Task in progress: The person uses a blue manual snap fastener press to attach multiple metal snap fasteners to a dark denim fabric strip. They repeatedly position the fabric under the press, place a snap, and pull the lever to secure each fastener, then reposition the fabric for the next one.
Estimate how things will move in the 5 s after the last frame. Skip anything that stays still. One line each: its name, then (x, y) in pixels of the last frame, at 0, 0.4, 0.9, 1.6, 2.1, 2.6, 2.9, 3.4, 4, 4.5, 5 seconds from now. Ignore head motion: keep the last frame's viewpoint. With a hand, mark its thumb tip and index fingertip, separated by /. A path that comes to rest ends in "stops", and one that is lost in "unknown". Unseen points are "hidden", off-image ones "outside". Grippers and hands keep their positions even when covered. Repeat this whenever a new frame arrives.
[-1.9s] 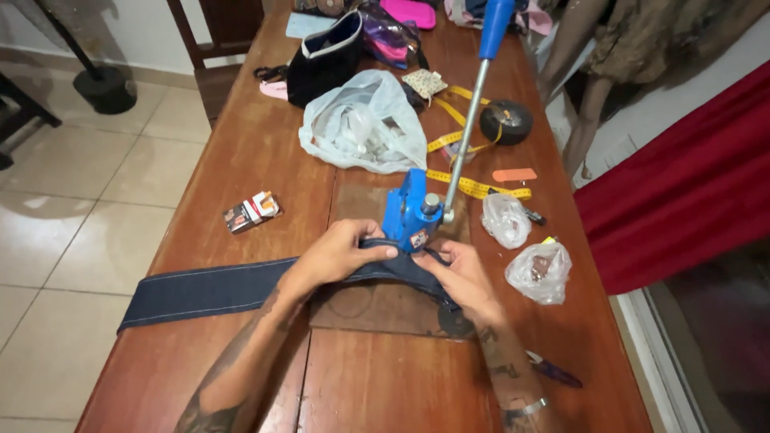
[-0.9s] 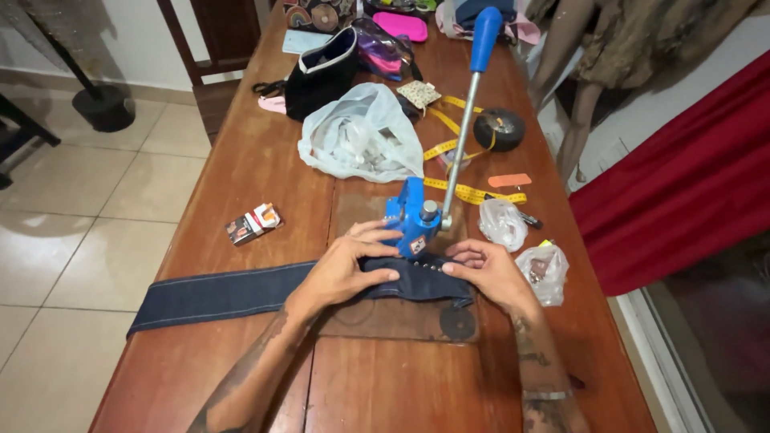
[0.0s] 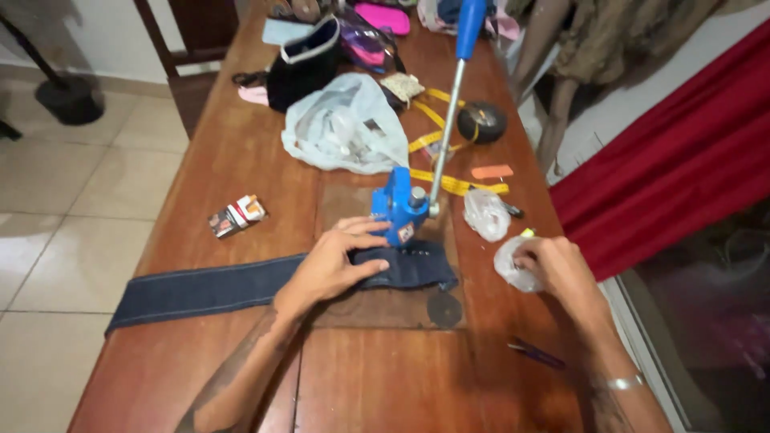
dark denim strip: (267, 281) (264, 278) (262, 280) (256, 280) (251, 283) (251, 285) (253, 284) (261, 280) (264, 276) (267, 275) (264, 285)
small metal snap fastener: hidden (455, 243) (410, 248) hidden hidden hidden hidden hidden hidden hidden hidden
right hand: (521, 261)/(518, 257) (454, 247)/(456, 236) (410, 253)/(416, 241) (395, 241)/(397, 238) (382, 245)/(386, 241) (383, 245)/(383, 232) (389, 246)/(392, 235) (398, 243)/(404, 241) (399, 248)/(403, 244) (396, 247)/(400, 254) (390, 246)/(394, 246)

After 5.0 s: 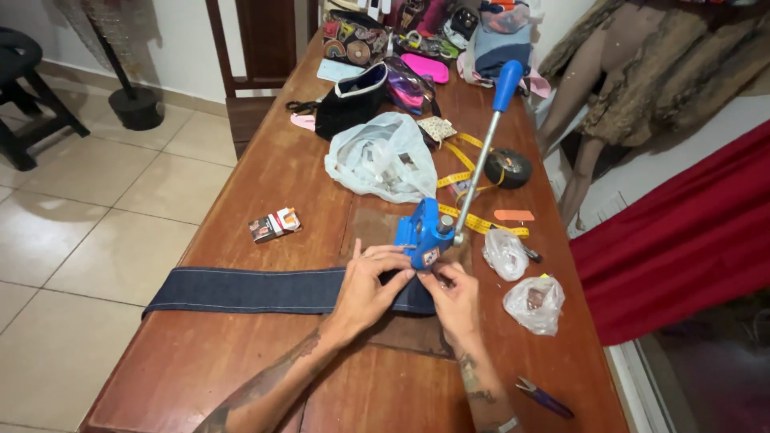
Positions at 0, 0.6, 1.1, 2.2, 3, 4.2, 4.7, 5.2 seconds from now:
small metal snap fastener: hidden hidden hidden hidden (464, 278) (456, 280) (444, 265) (455, 275)
right hand: (418, 270)/(421, 271) (412, 261)/(419, 257) (416, 274)/(418, 269) (433, 291)/(428, 286) (468, 283)/(466, 274) (460, 285)/(463, 275) (448, 267)/(453, 258) (459, 279)/(457, 272)

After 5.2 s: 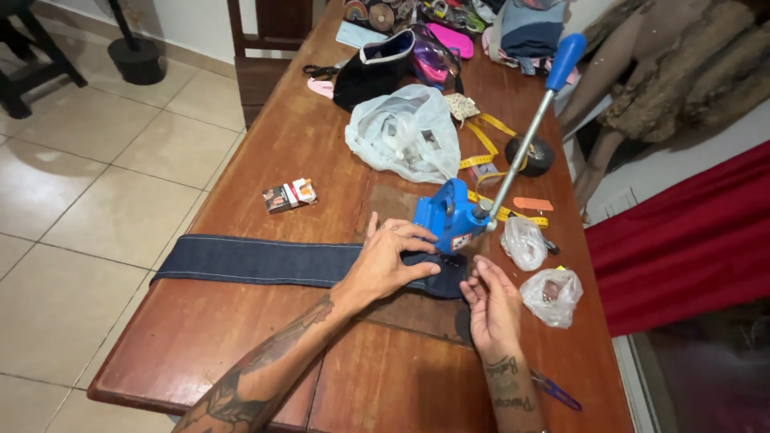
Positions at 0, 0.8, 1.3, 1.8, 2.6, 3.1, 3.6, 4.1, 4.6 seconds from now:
right hand: (479, 267)/(477, 259) (476, 268)/(480, 261) (438, 258)/(448, 260) (436, 256)/(445, 258) (436, 259)/(444, 255) (437, 256)/(445, 253) (441, 257)/(447, 256) (431, 256)/(442, 247) (437, 254)/(441, 250)

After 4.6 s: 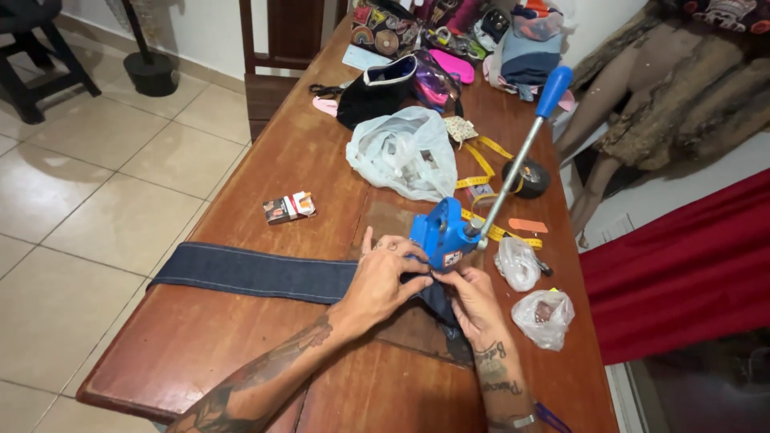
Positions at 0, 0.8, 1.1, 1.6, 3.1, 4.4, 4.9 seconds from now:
blue-handled lever of the snap press: (523, 150) (523, 150) (523, 150) (523, 150) (523, 150) (515, 285) (483, 307)
right hand: (430, 270)/(434, 265) (431, 274)/(436, 273) (428, 274)/(432, 272) (433, 272)/(435, 276) (550, 188)/(551, 171) (568, 333)/(525, 343) (483, 365)/(489, 397)

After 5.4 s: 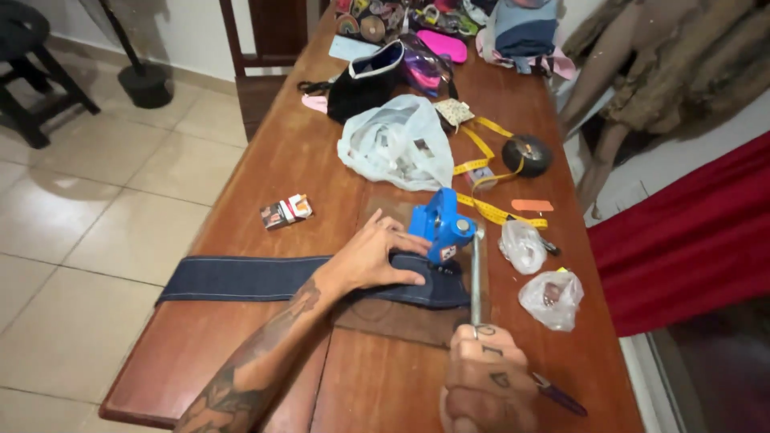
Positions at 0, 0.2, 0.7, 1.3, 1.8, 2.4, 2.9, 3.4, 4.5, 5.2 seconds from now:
dark denim strip: (301, 275) (298, 279) (301, 283) (298, 284) (278, 286) (295, 311) (317, 332) (310, 328) (304, 335) (292, 342)
blue-handled lever of the snap press: (476, 307) (483, 321) (567, 258) (512, 137) stops
left hand: (422, 284)/(427, 257) (422, 284)/(425, 258) (421, 288)/(424, 258) (407, 284)/(409, 244) (409, 259)/(403, 264) (403, 315)/(388, 312) (423, 358)/(409, 351) (421, 354)/(406, 350) (427, 369)/(423, 364) (391, 344)/(389, 342)
right hand: (465, 370)/(478, 415) (463, 402)/(459, 414) (583, 204)/(529, 250) (493, 193)/(491, 173) (452, 266)/(457, 277) (449, 318)/(451, 319) (459, 337)/(443, 338) (429, 352)/(422, 343) (425, 346)/(440, 356) (428, 275)/(438, 262)

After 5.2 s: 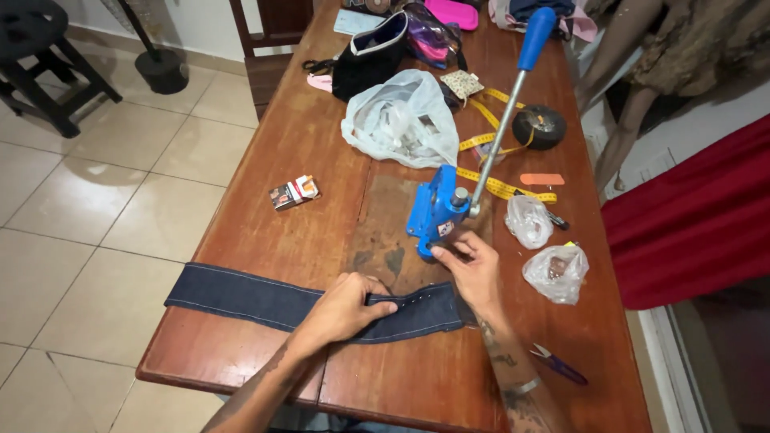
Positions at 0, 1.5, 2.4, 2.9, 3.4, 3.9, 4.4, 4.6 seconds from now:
dark denim strip: (301, 308) (343, 277) (315, 258) (322, 270) (361, 289) (353, 289) (361, 272) (364, 279)
left hand: (393, 312)/(392, 310) (357, 269)/(344, 255) (376, 314)/(395, 278) (379, 334)/(402, 294) (355, 290)/(347, 261) (348, 279)/(342, 274) (346, 284)/(353, 276) (346, 285)/(355, 273)
right hand: (432, 247)/(442, 235) (492, 298)/(498, 297) (455, 337)/(463, 290) (456, 341)/(462, 295) (484, 303)/(493, 291) (482, 295)/(491, 290) (489, 317)/(483, 314) (493, 322)/(482, 315)

